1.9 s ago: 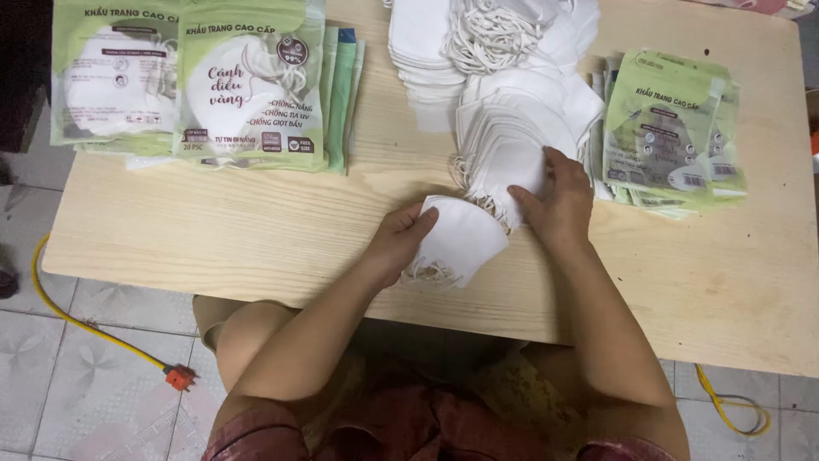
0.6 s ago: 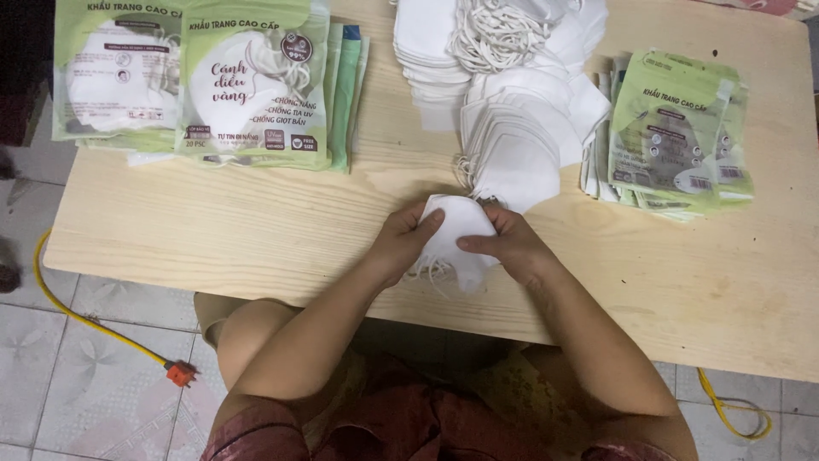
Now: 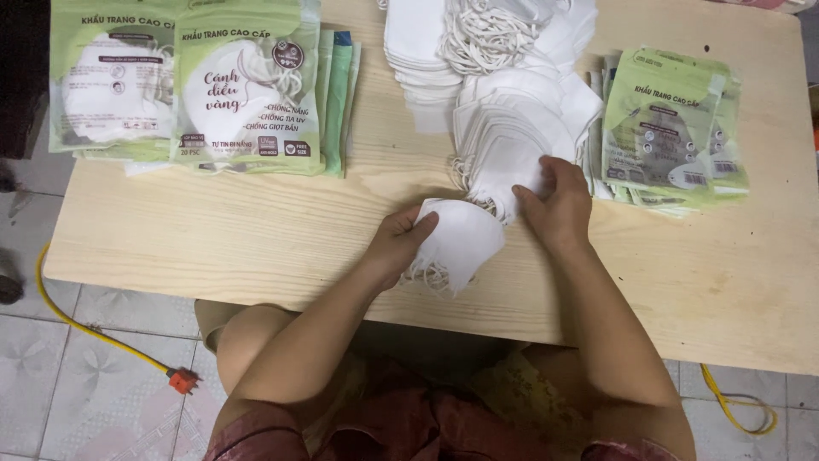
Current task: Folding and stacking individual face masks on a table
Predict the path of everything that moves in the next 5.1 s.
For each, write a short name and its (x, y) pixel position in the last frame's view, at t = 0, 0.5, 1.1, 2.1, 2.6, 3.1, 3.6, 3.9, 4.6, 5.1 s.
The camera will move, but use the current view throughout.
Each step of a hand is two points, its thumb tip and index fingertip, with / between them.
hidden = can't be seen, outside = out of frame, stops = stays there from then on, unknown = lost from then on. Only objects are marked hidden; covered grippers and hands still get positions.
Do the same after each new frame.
white face mask: (513, 173) (513, 173) (525, 172) (458, 234) (458, 237) (472, 238) (465, 236) (467, 236) (462, 230) hidden
white face mask: hidden hidden hidden (514, 165) (514, 165) (514, 165) (514, 165) (517, 172) (537, 180) (470, 231)
left hand: (438, 214)/(448, 216) (438, 215)/(446, 215) (432, 213)/(441, 215) (421, 200)/(436, 206) (434, 205)/(447, 210) (431, 216)/(440, 210) (429, 216)/(436, 214) (431, 214)/(440, 213) (427, 209)/(436, 213) (420, 201)/(438, 207)
right hand: (514, 190)/(543, 161) (518, 187)/(540, 173) (552, 177)/(573, 162) (481, 222)/(487, 208) (479, 227)/(486, 213) (496, 218)/(503, 205) (518, 174)/(537, 156) (522, 186)/(549, 159) (555, 176)/(570, 157) (494, 217)/(502, 195)

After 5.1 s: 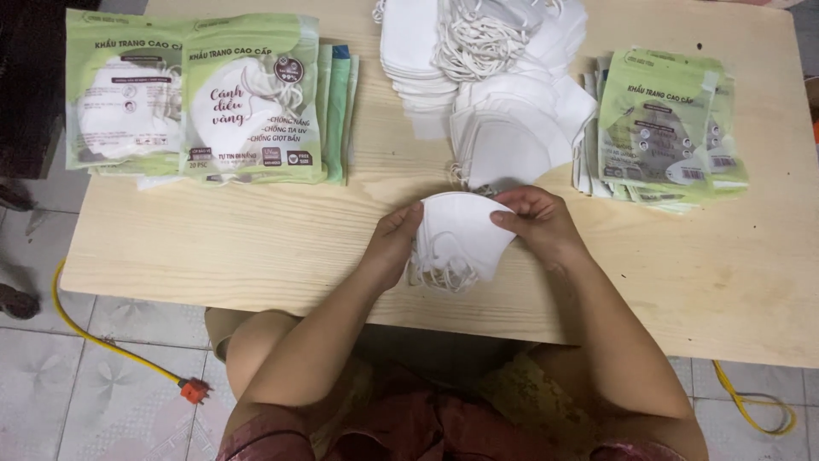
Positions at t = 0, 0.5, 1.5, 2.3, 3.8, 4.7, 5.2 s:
white face mask: (512, 154) (512, 154) (512, 154) (522, 163) (460, 229) hidden hidden
white face mask: hidden hidden hidden hidden (499, 159) (463, 231) (461, 227)
right hand: (491, 218)/(498, 196) (492, 228)/(498, 204) (495, 228)/(503, 217) (561, 162)/(571, 159) (519, 172)/(534, 156) (492, 202)/(494, 200) (520, 178)/(544, 149)

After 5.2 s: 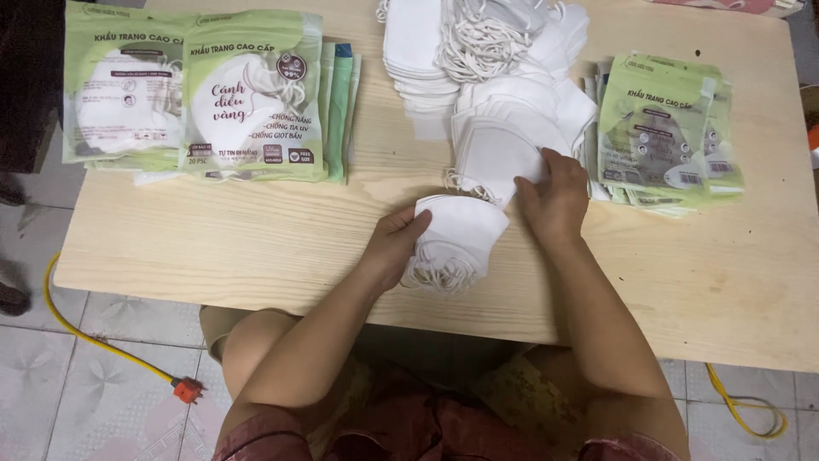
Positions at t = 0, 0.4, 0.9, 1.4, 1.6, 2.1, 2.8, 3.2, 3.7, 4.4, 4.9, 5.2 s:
white face mask: (504, 159) (517, 161) (466, 225) (465, 227) (465, 228) (459, 230) hidden hidden hidden hidden hidden hidden
white face mask: hidden hidden (500, 155) (500, 155) (500, 157) (524, 171) (463, 228) (469, 239) (467, 241) hidden hidden hidden
white face mask: hidden hidden hidden hidden hidden hidden (501, 152) (499, 158) (513, 160) (464, 234) (474, 222) (462, 232)
left hand: (431, 213)/(438, 210) (432, 214)/(439, 212) (429, 208)/(438, 207) (433, 215)/(439, 211) (434, 214)/(440, 209) (433, 214)/(439, 210) (433, 215)/(437, 207) (436, 231)/(447, 213) (435, 236)/(447, 225) (437, 212)/(445, 219) (423, 206)/(435, 200) (429, 210)/(441, 204)
right hand: (522, 179)/(546, 152) (555, 159)/(567, 158) (496, 210)/(502, 206) (512, 175)/(536, 154) (509, 183)/(533, 156) (542, 174)/(561, 168) (491, 205)/(501, 199) (509, 179)/(536, 149) (552, 157)/(558, 149) (499, 219)/(501, 208) (525, 204)/(531, 189) (496, 213)/(498, 203)

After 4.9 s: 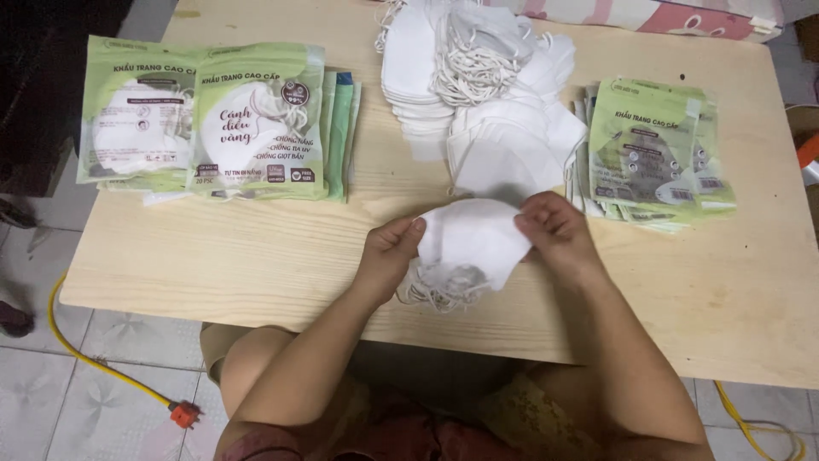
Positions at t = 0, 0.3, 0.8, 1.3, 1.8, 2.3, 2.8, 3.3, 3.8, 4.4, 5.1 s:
stack of white face masks: (448, 271) (448, 271) (448, 271) (454, 256) (454, 254) (459, 254) (459, 258) (463, 265) (467, 266) (465, 266) (460, 263)
white face mask: (471, 238) (459, 248) (452, 231) (459, 242) hidden hidden hidden hidden hidden hidden hidden
white face mask: hidden (500, 166) (497, 166) (512, 165) (461, 238) (467, 245) (467, 248) hidden hidden hidden hidden
white face mask: hidden hidden hidden hidden (511, 154) (500, 163) (517, 169) (493, 257) (474, 256) (471, 256) hidden
white face mask: hidden hidden hidden hidden hidden hidden hidden (503, 166) (503, 166) (506, 169) (470, 247)
left hand: (421, 223)/(433, 218) (426, 227)/(438, 222) (408, 211)/(423, 203) (422, 216)/(433, 210) (424, 210)/(437, 204) (429, 215)/(440, 211) (434, 217)/(445, 218) (437, 228)/(452, 225) (447, 235)/(457, 235) (445, 236)/(454, 231) (428, 221)/(442, 221)
right hand: (520, 221)/(526, 207) (493, 231)/(495, 221) (501, 190)/(529, 153) (535, 148)/(539, 138) (472, 216)/(474, 208) (517, 173)/(539, 139) (536, 155)/(544, 150) (492, 236)/(496, 225) (520, 181)/(538, 162) (542, 174)/(553, 173) (512, 223)/(514, 221)

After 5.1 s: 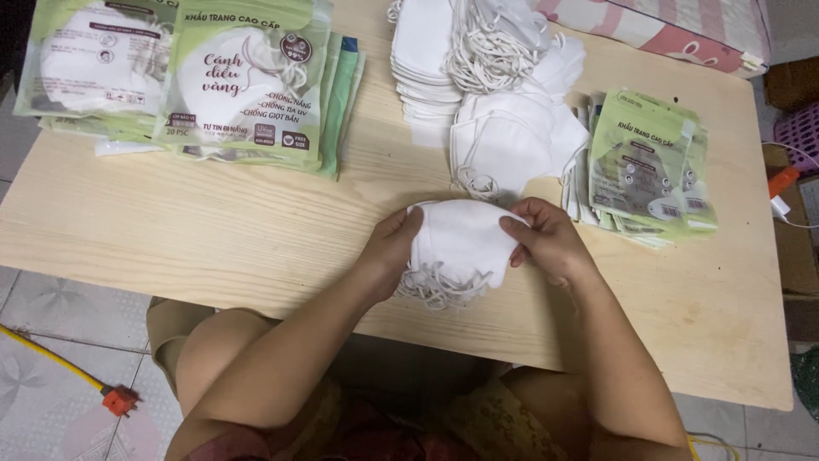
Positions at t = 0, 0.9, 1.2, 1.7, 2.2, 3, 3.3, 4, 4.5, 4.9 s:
stack of white face masks: (450, 256) (460, 263) (459, 261) (446, 264) (454, 277) (457, 270) (457, 267) (495, 186) stops
white face mask: (508, 151) (505, 161) (538, 155) (494, 231) (490, 234) (427, 187) (422, 184) (449, 244) (435, 256) hidden
white face mask: hidden hidden hidden hidden hidden hidden hidden (521, 188) (473, 254) (461, 261)
left hand: (420, 208)/(434, 210) (434, 244)/(446, 234) (438, 234)/(445, 227) (442, 220)/(444, 230) (434, 212)/(447, 206) (374, 174)/(388, 161) (368, 167)/(383, 160) (426, 221)/(436, 223) (435, 218)/(447, 228) (440, 231)/(451, 239)
right hand: (506, 220)/(508, 218) (545, 165)/(554, 166) (588, 158)/(595, 156) (516, 227)/(515, 220) (546, 218)/(551, 214) (467, 243)/(482, 209) (449, 262)/(460, 217) (536, 178)/(540, 170) (486, 232)/(489, 224) (471, 238)/(472, 228)

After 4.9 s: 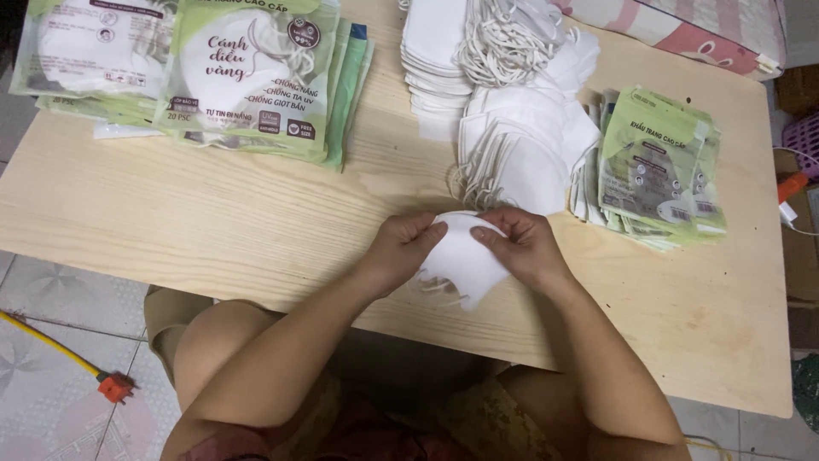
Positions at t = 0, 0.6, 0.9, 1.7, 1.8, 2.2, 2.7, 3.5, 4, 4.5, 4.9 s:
white face mask: (534, 177) (519, 182) (516, 186) (460, 253) (458, 253) (456, 242) (452, 240) hidden hidden hidden hidden
white face mask: hidden hidden hidden (530, 179) (530, 179) (516, 180) (515, 191) (460, 255) (462, 248) (445, 241) hidden
white face mask: hidden hidden hidden hidden hidden hidden hidden (527, 178) (517, 179) (515, 221) (461, 254)
left hand: (444, 224)/(455, 233) (435, 218)/(443, 226) (431, 220)/(440, 225) (440, 214)/(451, 221) (442, 218)/(453, 223) (439, 216)/(449, 223) (432, 216)/(440, 216) (442, 220)/(452, 222) (440, 218)/(450, 220) (432, 215)/(442, 209) (436, 213)/(449, 217)
right hand: (474, 233)/(476, 223) (523, 193)/(554, 165) (537, 181)/(541, 182) (477, 221)/(481, 216) (474, 221)/(478, 217) (522, 190)/(541, 163) (546, 184)/(552, 178) (467, 231)/(470, 222) (524, 190)/(544, 161) (532, 209)/(547, 194) (467, 231)/(476, 235)

